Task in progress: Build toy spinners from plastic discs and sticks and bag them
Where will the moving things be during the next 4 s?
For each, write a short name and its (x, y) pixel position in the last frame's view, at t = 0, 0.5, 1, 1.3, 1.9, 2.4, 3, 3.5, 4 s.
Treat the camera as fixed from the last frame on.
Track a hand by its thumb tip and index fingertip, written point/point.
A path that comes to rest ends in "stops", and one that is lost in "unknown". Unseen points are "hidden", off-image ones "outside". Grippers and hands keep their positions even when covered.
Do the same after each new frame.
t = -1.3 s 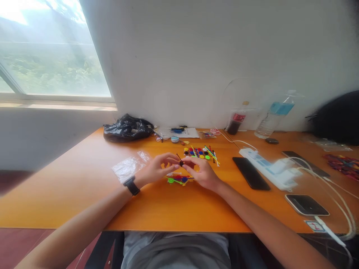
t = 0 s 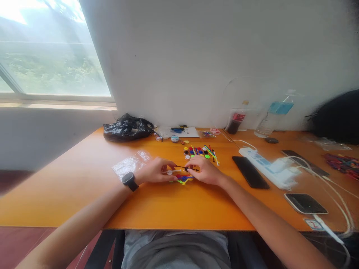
clear plastic bag: (129, 165) (129, 165) (129, 165) (129, 165) (129, 165) (127, 162) (146, 160) (150, 161) (148, 168)
black toy spinner: (186, 169) (185, 171) (186, 172) (184, 172) hidden hidden hidden (192, 176) (192, 173)
blue toy spinner: (184, 179) (184, 179) (184, 179) (185, 176) (180, 177) (182, 179) (185, 186) stops
yellow toy spinner: (188, 179) (188, 179) (190, 177) (187, 180) (185, 183) (186, 182) (191, 183) (188, 189) (191, 179)
left hand: (177, 180)/(176, 170) (178, 184)/(180, 164) (182, 187)/(189, 167) (185, 180)/(190, 167) (177, 161)/(180, 154) (149, 152)/(147, 157) (169, 165)/(170, 160) (168, 166)/(164, 157) (168, 166)/(161, 161)
right hand: (189, 169)/(186, 171) (187, 170)/(186, 173) (187, 188)/(181, 167) (182, 183)/(178, 171) (178, 186)/(173, 177) (180, 197)/(171, 171) (179, 195)/(176, 185) (180, 183)/(177, 175) (180, 178)/(177, 173)

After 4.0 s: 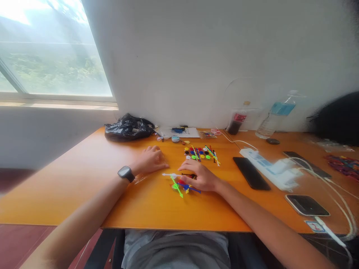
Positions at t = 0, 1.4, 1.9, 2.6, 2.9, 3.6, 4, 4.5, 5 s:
clear plastic bag: (149, 168) (190, 137) (195, 138) (195, 134) (195, 122) (186, 119) (184, 132) (184, 138) (182, 135)
left hand: (168, 166)/(161, 161) (202, 126)/(192, 126) (190, 137)/(191, 139) (188, 130)/(188, 128) (190, 120)/(185, 89) (194, 130)/(193, 111) (188, 143)/(198, 130) (184, 152)/(189, 152) (180, 147)/(189, 144)
right hand: (181, 179)/(178, 173) (189, 135)/(176, 116) (192, 147)/(176, 117) (198, 152)/(179, 122) (189, 138)/(191, 97) (180, 144)/(189, 100) (196, 120)/(194, 109) (196, 151)/(189, 144) (193, 137)/(187, 133)

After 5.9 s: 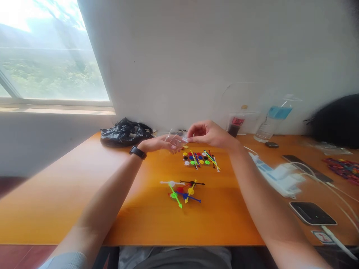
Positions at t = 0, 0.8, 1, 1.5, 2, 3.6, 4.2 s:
clear plastic bag: (176, 140) (166, 140) (166, 139) (167, 140) (168, 140) (178, 139) (180, 140)
red toy spinner: (180, 190) (180, 190) (180, 190) (181, 189) (178, 186) (185, 127) (176, 137)
left hand: (176, 149)/(186, 144) (164, 143)/(172, 144) (164, 143)/(173, 143) (166, 145)/(173, 146) (166, 146)/(174, 146) (175, 150)/(182, 141) (178, 151)/(182, 146)
right hand: (188, 141)/(188, 139) (185, 184)/(186, 179) (185, 186)/(186, 183) (195, 190)/(188, 186) (188, 183)/(187, 181) (193, 121)/(194, 125) (182, 132)/(184, 135)

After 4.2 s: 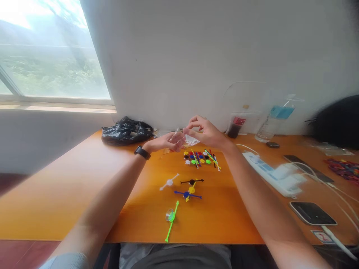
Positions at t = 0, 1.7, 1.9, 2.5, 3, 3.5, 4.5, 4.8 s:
clear plastic bag: (182, 139) (165, 131) (168, 133) (176, 140) (183, 143) (186, 142) (173, 126) (171, 126)
white toy spinner: (169, 182) hidden (169, 178) (183, 125) (190, 131) (189, 141) hidden hidden
red toy spinner: (178, 137) (164, 140) (164, 140) hidden hidden (180, 142) (172, 136) (171, 136)
left hand: (179, 151)/(183, 145) (166, 133)/(165, 134) (169, 137)/(167, 135) (172, 148)/(176, 139) (178, 152)/(185, 143) (182, 150)/(188, 139) (175, 127)/(175, 128) (175, 129)/(173, 129)

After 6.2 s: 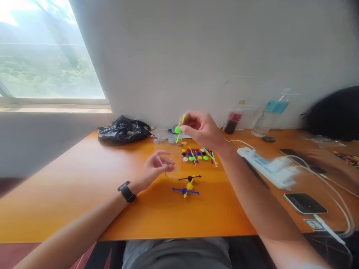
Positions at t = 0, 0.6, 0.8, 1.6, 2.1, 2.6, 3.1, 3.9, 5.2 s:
clear plastic bag: (167, 152) (165, 153) (165, 153) (165, 151) (160, 149) (158, 149) (159, 151) (164, 151) (164, 154)
black toy spinner: (190, 179) (190, 179) (190, 179) (190, 179) (190, 179) (190, 178) (182, 160) (167, 136) (174, 165)
green toy spinner: (178, 130) (171, 148) (173, 152) (170, 162) (166, 156) (161, 157) (161, 159) (167, 160) (168, 163)
left hand: (174, 165)/(169, 155) (174, 166)/(170, 155) (174, 166)/(170, 155) (174, 167)/(171, 155) (169, 158)/(165, 156) (168, 157)/(165, 154) (168, 157)/(166, 158) (174, 163)/(172, 157) (174, 164)/(174, 157)
right hand: (180, 127)/(184, 129) (173, 137)/(173, 145) (173, 140)/(176, 149) (172, 143)/(173, 146) (179, 139)/(182, 140) (186, 186)/(185, 180) (180, 158)/(181, 156) (171, 131)/(169, 133) (172, 147)/(174, 150)

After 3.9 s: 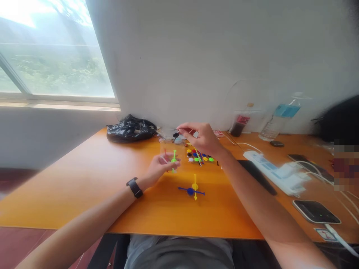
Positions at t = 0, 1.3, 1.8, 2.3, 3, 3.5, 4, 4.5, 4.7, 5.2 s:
clear plastic bag: (171, 150) (171, 153) (166, 152) (168, 153) (168, 153) (173, 155) (174, 157) stops
black toy spinner: (176, 135) (180, 164) (176, 159) (177, 161) (176, 168) (180, 165) (181, 167) stops
green toy spinner: (174, 160) (174, 163) (170, 158) (170, 160) (172, 171) (174, 165) (174, 165) stops
blue toy spinner: (191, 191) (191, 191) (191, 191) (188, 192) (167, 165) (182, 136) (178, 147) (178, 152) (178, 151) (180, 154)
left hand: (181, 163)/(178, 157) (181, 164)/(180, 157) (178, 159)/(176, 156) (178, 161)/(175, 159) (179, 165)/(175, 165) (183, 166)/(179, 164) (184, 167)/(180, 165) (184, 172)/(181, 165) stops
right hand: (180, 131)/(177, 133) (180, 147)/(182, 150) (180, 148)/(182, 148) (190, 197)/(192, 191) (172, 167)/(172, 167) (184, 134)/(183, 137) (184, 143)/(178, 147) (182, 147)/(181, 152) (185, 144)/(181, 150) (186, 143)/(183, 149)

